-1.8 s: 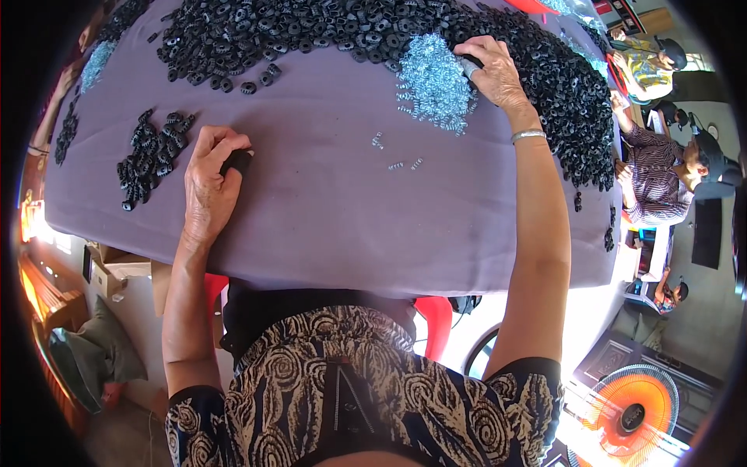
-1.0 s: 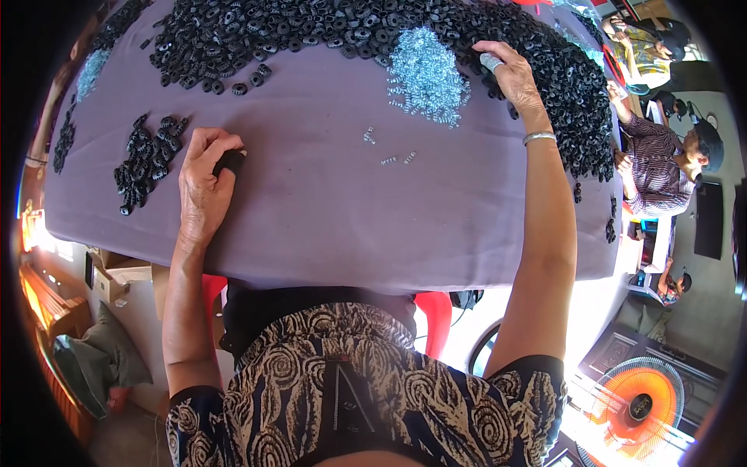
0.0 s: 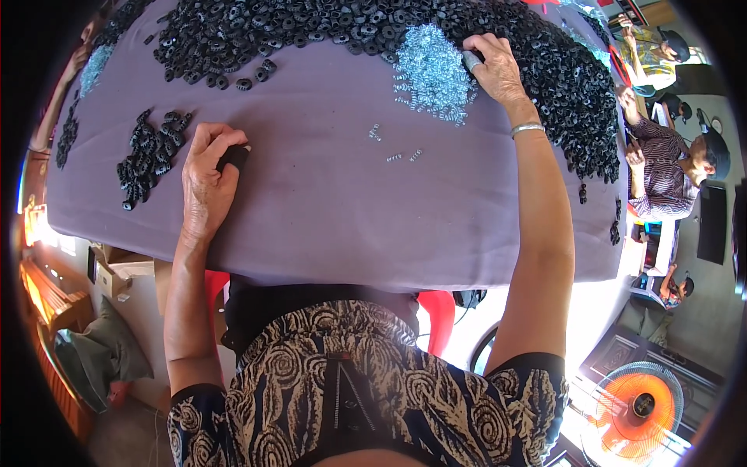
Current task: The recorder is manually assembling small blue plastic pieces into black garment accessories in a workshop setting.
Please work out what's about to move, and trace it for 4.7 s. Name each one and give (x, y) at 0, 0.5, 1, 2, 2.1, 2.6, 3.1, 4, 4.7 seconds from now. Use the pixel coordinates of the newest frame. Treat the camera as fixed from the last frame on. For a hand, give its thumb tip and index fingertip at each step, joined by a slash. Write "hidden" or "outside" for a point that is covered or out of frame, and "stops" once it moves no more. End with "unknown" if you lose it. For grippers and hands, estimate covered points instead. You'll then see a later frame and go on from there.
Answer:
black plastic cord-lock piece: hidden (497, 77) (503, 126) (500, 137) (499, 138) (517, 163) stops
right hand: (471, 58)/(466, 47) (486, 76)/(487, 69) (495, 122)/(496, 113) (487, 126)/(500, 129) (486, 126)/(498, 129) (306, 50)/(317, 43) (357, 26)/(365, 18) (472, 68)/(473, 62) (529, 155)/(526, 145)

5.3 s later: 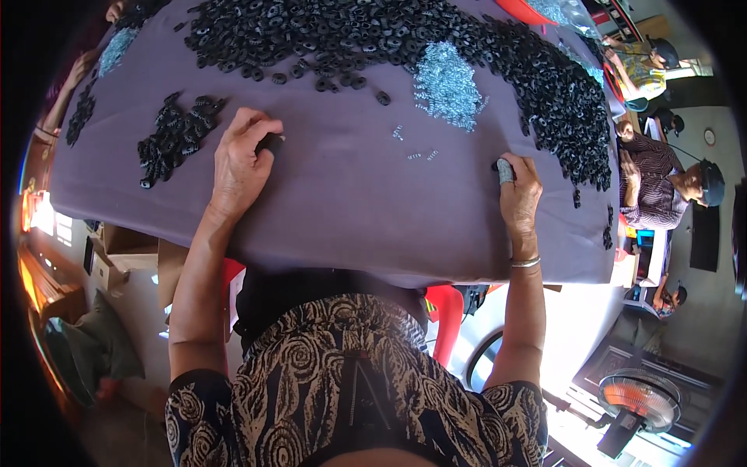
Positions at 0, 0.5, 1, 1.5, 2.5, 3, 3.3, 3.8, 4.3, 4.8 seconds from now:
pile of small blue springs: (447, 84) (447, 84) (447, 84) (447, 84) (439, 85) (415, 98) stops
right hand: (503, 166)/(506, 155) (495, 163)/(500, 154) (372, 64)/(374, 55) (424, 50)/(427, 42) (480, 78)/(476, 67) (448, 61)/(444, 44) (460, 78)/(453, 65) (428, 59)/(425, 47) (431, 63)/(429, 55) (437, 68)/(430, 58)

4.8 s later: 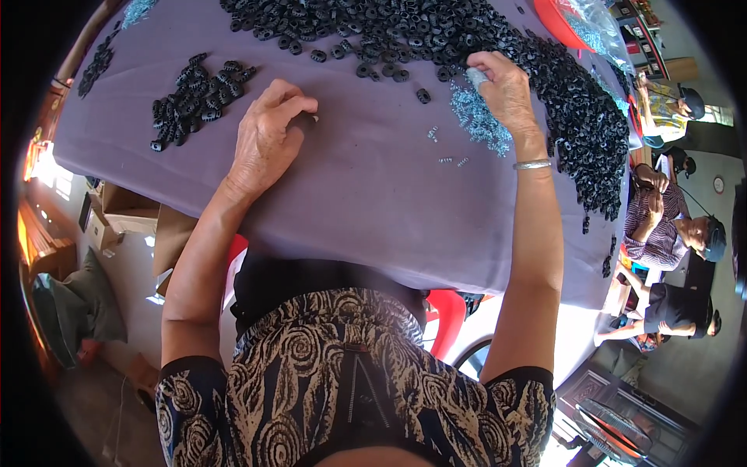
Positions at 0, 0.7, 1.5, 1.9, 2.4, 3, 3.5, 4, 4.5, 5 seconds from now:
right hand: (479, 75)/(474, 65) (482, 81)/(481, 76) (484, 87)/(480, 76) (494, 82)/(488, 72) (468, 81)/(473, 74) (478, 71)/(472, 59) (487, 83)/(485, 76) (490, 76)/(488, 59) (492, 84)/(492, 76) (488, 76)/(489, 68)

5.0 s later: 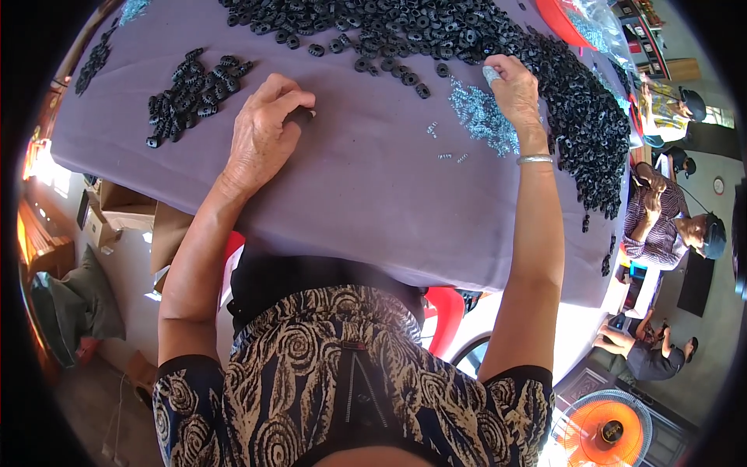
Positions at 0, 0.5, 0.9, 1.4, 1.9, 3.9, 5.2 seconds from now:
pile of small blue springs: (483, 116) (483, 116) (483, 116) (483, 116) (483, 116) (513, 102) (521, 118)
black oval cord-lock housing: hidden hidden hidden hidden hidden (487, 81) (472, 87)
right hand: (490, 72)/(490, 64) (484, 68)/(482, 61) (495, 72)/(494, 65) (494, 78)/(493, 72) (454, 96)/(452, 84) (482, 123)/(515, 95) (470, 93)/(471, 79)

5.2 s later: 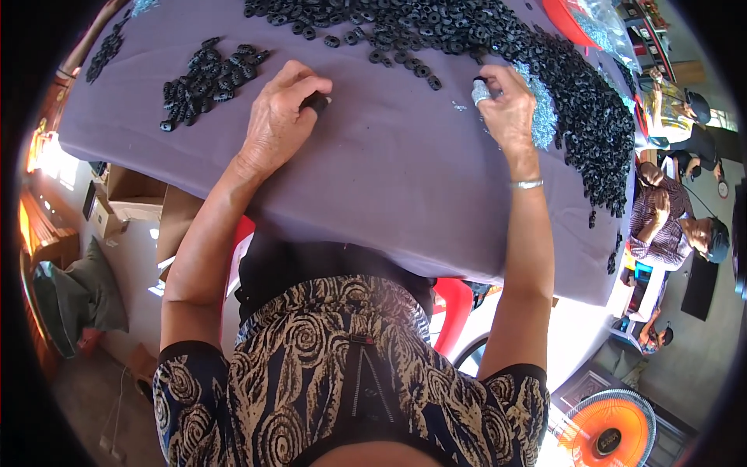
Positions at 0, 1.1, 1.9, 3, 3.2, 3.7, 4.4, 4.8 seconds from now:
black oval cord-lock housing: (481, 82) (383, 104) (393, 102) (385, 104) (380, 99) (373, 83) (378, 78) (378, 80)
small blue spring: hidden hidden (462, 105) (391, 106) (385, 101) hidden hidden hidden
black plastic cord-lock plunger: hidden hidden hidden hidden hidden (399, 52) (389, 70) (386, 75)
left hand: (297, 104)/(324, 84) (373, 109)/(391, 100) (370, 111)/(398, 100) (369, 111)/(391, 96) (371, 106)/(387, 93) (350, 97)/(378, 76) stops
right hand: (479, 87)/(480, 73) (432, 85)/(436, 82) (466, 100)/(466, 95) (400, 112)/(400, 101) (399, 114)/(396, 99) (407, 61)/(401, 50) (401, 65)/(393, 57) (397, 73)/(387, 62)

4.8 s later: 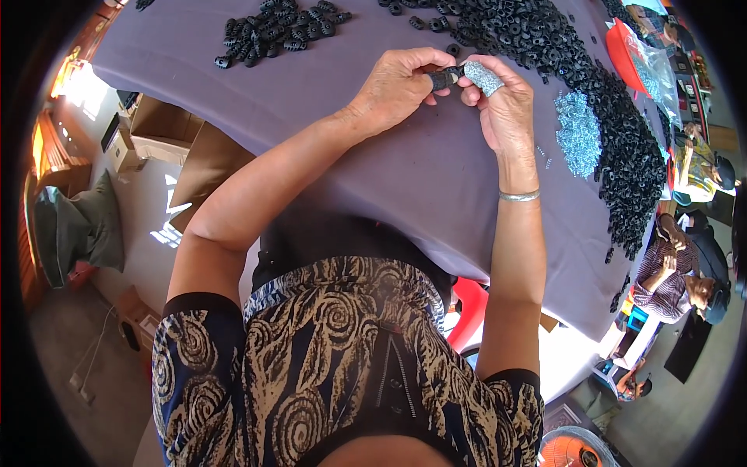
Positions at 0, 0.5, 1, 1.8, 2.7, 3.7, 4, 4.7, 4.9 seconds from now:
black oval cord-lock housing: (454, 72) (451, 76) (448, 72) (466, 65) (470, 70) (342, 18) hidden hidden hidden
left hand: (421, 85)/(456, 69) (432, 81)/(454, 69) (430, 77)/(452, 71) (441, 74)/(462, 61) (447, 74)/(468, 60) (315, 31)/(338, 8) (395, 62)/(431, 48) (414, 87)/(446, 77) (414, 86)/(446, 77)
right hand: (473, 70)/(466, 58) (462, 74)/(458, 64) (460, 69)/(455, 60) (509, 53)/(469, 76) (487, 60)/(465, 88) (401, 86)/(412, 100) (461, 66)/(472, 63) (539, 76)/(545, 70) (526, 81)/(531, 73)

